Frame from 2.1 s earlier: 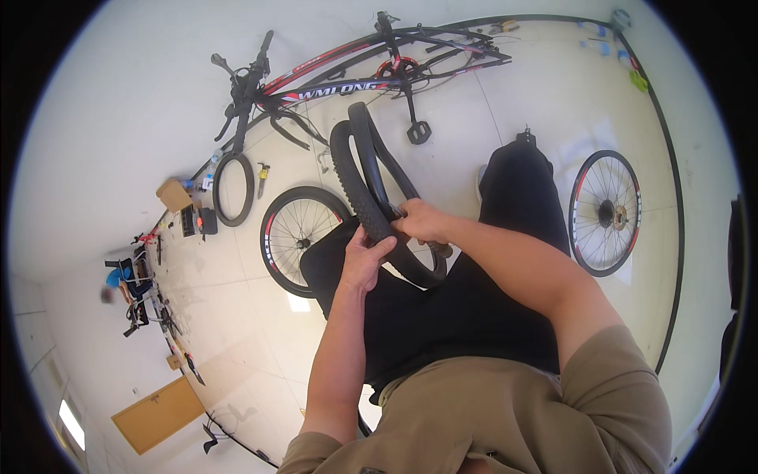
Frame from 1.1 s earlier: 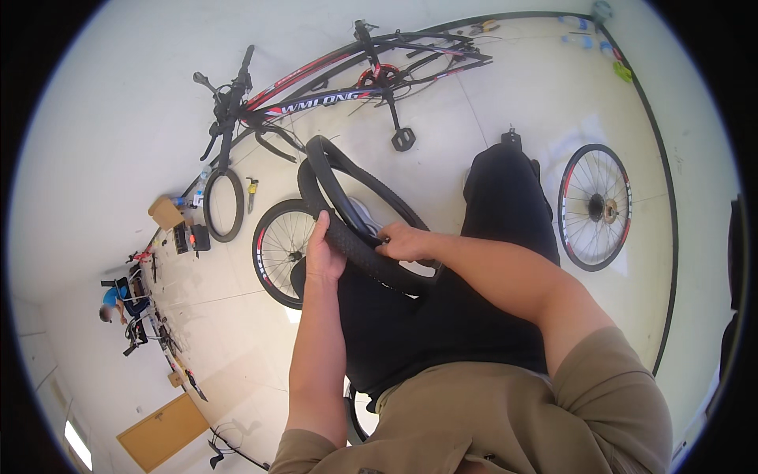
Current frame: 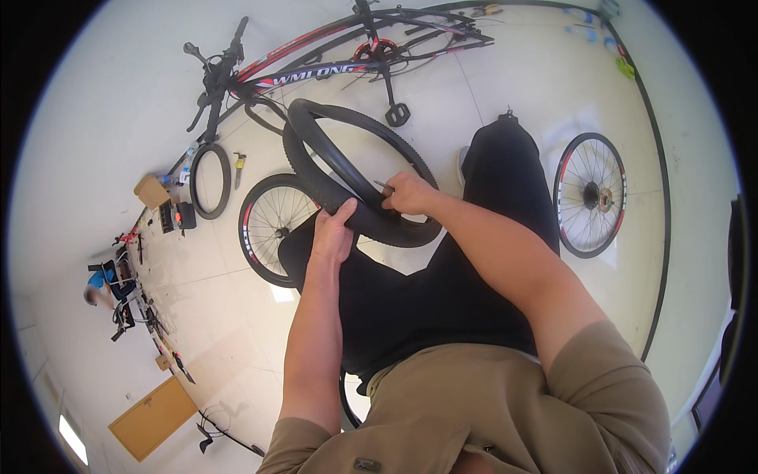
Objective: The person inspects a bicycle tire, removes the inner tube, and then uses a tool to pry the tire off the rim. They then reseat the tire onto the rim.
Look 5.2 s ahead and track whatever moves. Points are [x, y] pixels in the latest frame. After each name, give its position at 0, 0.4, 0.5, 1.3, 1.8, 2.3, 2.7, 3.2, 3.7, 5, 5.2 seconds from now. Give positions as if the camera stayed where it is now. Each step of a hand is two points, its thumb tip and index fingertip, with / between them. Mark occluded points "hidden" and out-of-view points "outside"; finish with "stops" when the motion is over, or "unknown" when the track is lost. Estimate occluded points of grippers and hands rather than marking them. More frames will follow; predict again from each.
black knobby bicycle tire: [349, 190] [353, 188] [355, 186] [362, 173] [361, 174] [360, 191] [364, 193] [363, 192] [358, 192] [354, 189] [360, 178]
black rubber inner tube: [349, 160] [353, 158] [356, 157] [375, 148] [371, 149] [360, 161] [364, 161] [364, 161] [354, 164] [358, 161] [361, 154]
gray-handled screwdriver: [388, 190] [392, 191] [399, 200] [430, 191] [410, 193] [410, 196] [412, 198] [413, 214] [395, 190] hidden hidden
left hand: [353, 199]/[354, 191] [356, 202]/[357, 190] [358, 201]/[358, 189] [384, 208]/[383, 192] [382, 215]/[379, 196] [346, 192]/[346, 181] [356, 196]/[356, 180] [356, 196]/[355, 182] [333, 181]/[342, 177] [344, 194]/[344, 196] [355, 186]/[339, 182]
right hand: [385, 207]/[388, 199] [386, 205]/[390, 206] [391, 207]/[391, 210] [400, 176]/[394, 169] [381, 195]/[389, 191] [381, 193]/[389, 191] [386, 191]/[394, 191] [385, 201]/[384, 199] [377, 201]/[379, 198] [365, 226]/[375, 220] [371, 212]/[377, 210]

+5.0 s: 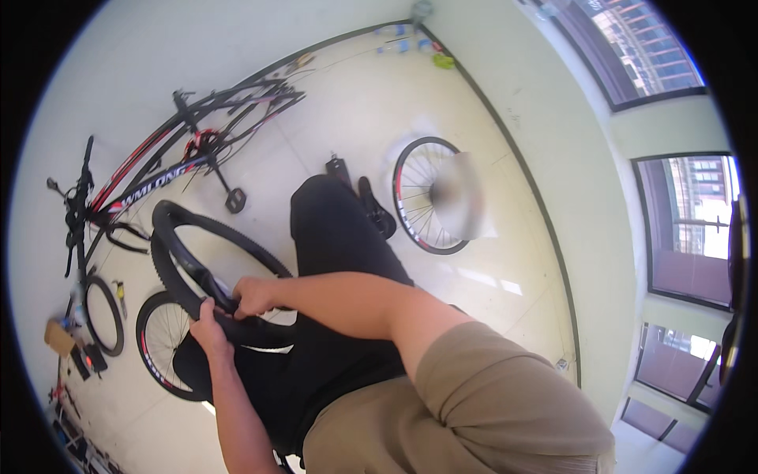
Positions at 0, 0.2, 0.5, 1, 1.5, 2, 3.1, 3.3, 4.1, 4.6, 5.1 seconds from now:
black rubber inner tube: [207, 263] [209, 254] [203, 253] [226, 246] [227, 247] [226, 245] [220, 249] [221, 248] [220, 247] [230, 248] [237, 248]
gray-handled screwdriver: hidden hidden hidden [277, 280] hidden hidden [279, 296] [277, 299] [279, 295] [275, 294] [282, 288]
left hand: [206, 298]/[208, 299] [211, 288]/[199, 288] [239, 304]/[229, 301] [249, 309]/[241, 304] [247, 306]/[231, 293] [247, 305]/[229, 292] [252, 304]/[240, 301] [251, 309]/[241, 309] [239, 304]/[230, 297] [228, 276]/[199, 276] [248, 309]/[225, 302]
right hand: [235, 320]/[243, 311] [236, 305]/[242, 300] [227, 292]/[230, 286] [233, 273]/[240, 268] [254, 305]/[257, 293] [252, 287]/[253, 278] [231, 290]/[241, 288] [230, 290]/[241, 288] [230, 291]/[251, 294] [225, 281]/[244, 288] [234, 277]/[250, 278]

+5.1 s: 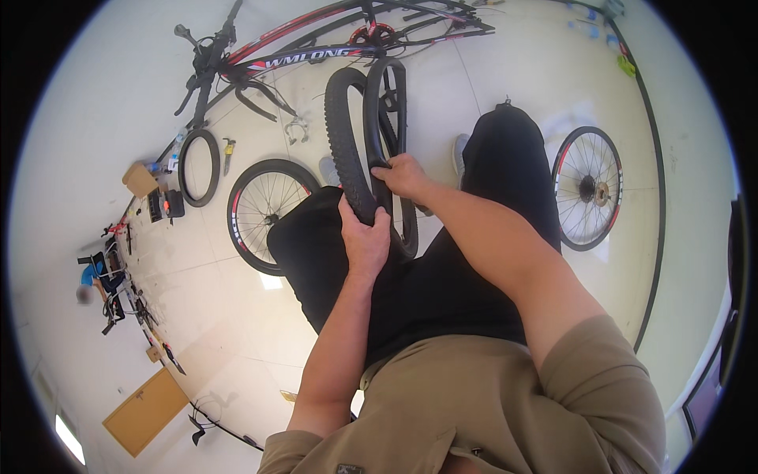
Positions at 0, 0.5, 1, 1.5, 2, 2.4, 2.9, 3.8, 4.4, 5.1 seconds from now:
gray-handled screwdriver: [417, 201] [411, 189] [403, 205] [412, 202] [422, 223] [405, 206] [406, 205] [418, 215] [408, 207] [412, 211]
left hand: [381, 207]/[358, 190] [374, 198]/[353, 185] [354, 145]/[331, 141] [375, 198]/[348, 188] [365, 175]/[351, 167] [388, 200]/[359, 183] [376, 198]/[362, 185] [367, 195]/[358, 180] [385, 209]/[363, 196] [373, 212]/[364, 195]
right hand: [373, 171]/[387, 178] [367, 155]/[377, 165] [362, 172]/[373, 187] [372, 169]/[381, 174] [365, 197]/[379, 207] [365, 172]/[372, 186] [362, 163]/[371, 174] [362, 183]/[382, 198] [363, 175]/[372, 183] [360, 177]/[378, 188]

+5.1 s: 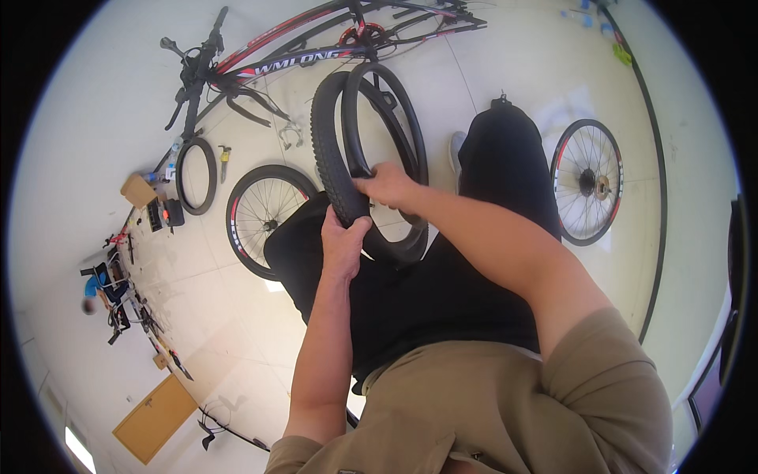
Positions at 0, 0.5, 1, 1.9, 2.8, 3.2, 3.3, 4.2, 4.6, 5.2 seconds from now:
black knobby bicycle tire: [353, 175] [355, 177] [353, 176] [349, 174] [353, 175] [358, 134] [345, 118] [683, 95] [658, 174] [580, 119]
black rubber inner tube: [384, 148] [385, 153] [385, 153] [380, 147] [371, 162] [343, 119] [330, 97] hidden [679, 185] [582, 204]
gray-handled screwdriver: [407, 214] [404, 230] [403, 232] hidden hidden hidden hidden hidden hidden [561, 257]
left hand: [368, 218]/[358, 201] [376, 219]/[367, 197] [372, 219]/[363, 197] [365, 215]/[356, 198] [323, 187]/[349, 170] [303, 195]/[323, 183] [301, 196]/[322, 183] [301, 186]/[316, 177] [307, 186]/[319, 182] [314, 185]/[326, 180]
right hand: [353, 182]/[373, 192] [359, 192]/[372, 207] [362, 191]/[372, 205] [354, 166]/[366, 167] [350, 210]/[359, 186] [328, 158]/[334, 135] [310, 142]/[317, 120] unknown

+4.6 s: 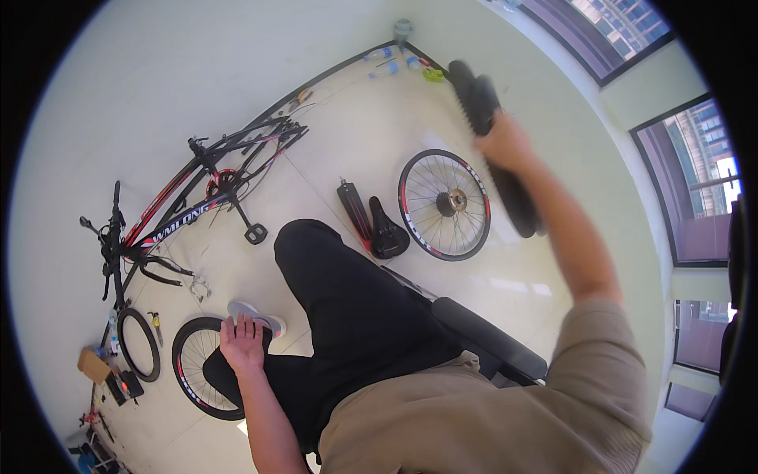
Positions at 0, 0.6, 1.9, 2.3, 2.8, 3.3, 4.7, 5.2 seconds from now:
black knobby bicycle tire: [493, 152] [447, 204] stops
black rubber inner tube: [502, 145] [448, 226] hidden hidden hidden hidden [450, 213] [450, 213]
gray-handled screwdriver: hidden [456, 278] [325, 181] [285, 206] [279, 207] [274, 219] [285, 232] [291, 237]
spoked bicycle wheel with black tire: [216, 367] [216, 367] [216, 367] [216, 365] [216, 365] [208, 368] [92, 336] [230, 287]
left hand: [221, 323]/[230, 317] [225, 321]/[234, 314] [277, 382]/[281, 380] [275, 362]/[275, 365] [264, 348]/[254, 353] [244, 368]/[237, 374] [120, 468]/[108, 434] [234, 314]/[237, 313]
right hand: [475, 142]/[488, 127] [459, 285]/[458, 281] [316, 176]/[313, 170] [277, 204]/[283, 198] [270, 206]/[285, 201] [268, 216]/[272, 210] [276, 245]/[276, 238] [286, 250]/[283, 249]

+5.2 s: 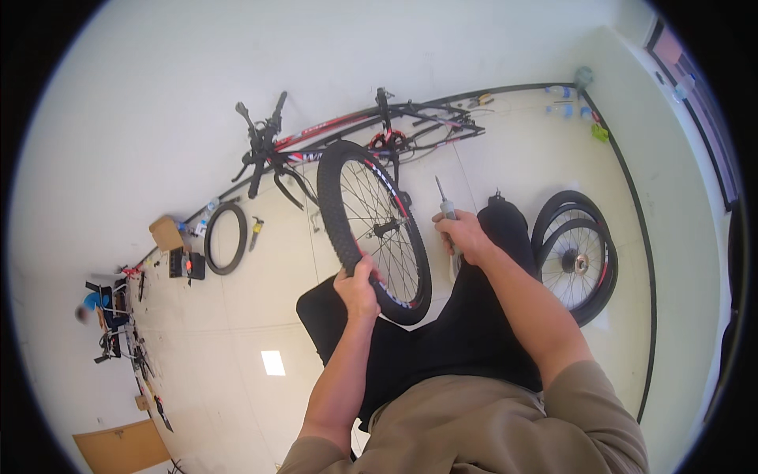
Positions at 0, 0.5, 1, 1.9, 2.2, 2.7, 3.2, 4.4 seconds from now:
gray-handled screwdriver: [449, 217] [434, 226] [414, 247] [431, 234] [426, 241] [426, 234] [425, 221] [412, 215]
spoked bicycle wheel with black tire: [377, 231] [389, 247] [388, 249] [409, 224] [400, 225] [396, 225] stops
left hand: [367, 256]/[368, 257] [400, 271]/[380, 266] [391, 272]/[375, 267] [398, 251]/[390, 217] [404, 228]/[388, 203] [382, 218]/[367, 206] [384, 212]/[373, 205] [373, 214]/[361, 207]
right hand: [440, 226]/[435, 223] [426, 238]/[426, 239] [403, 260]/[404, 260] [432, 200]/[425, 212] [425, 210]/[420, 220] [424, 245]/[429, 238] [428, 231]/[430, 220] [422, 226]/[420, 212]

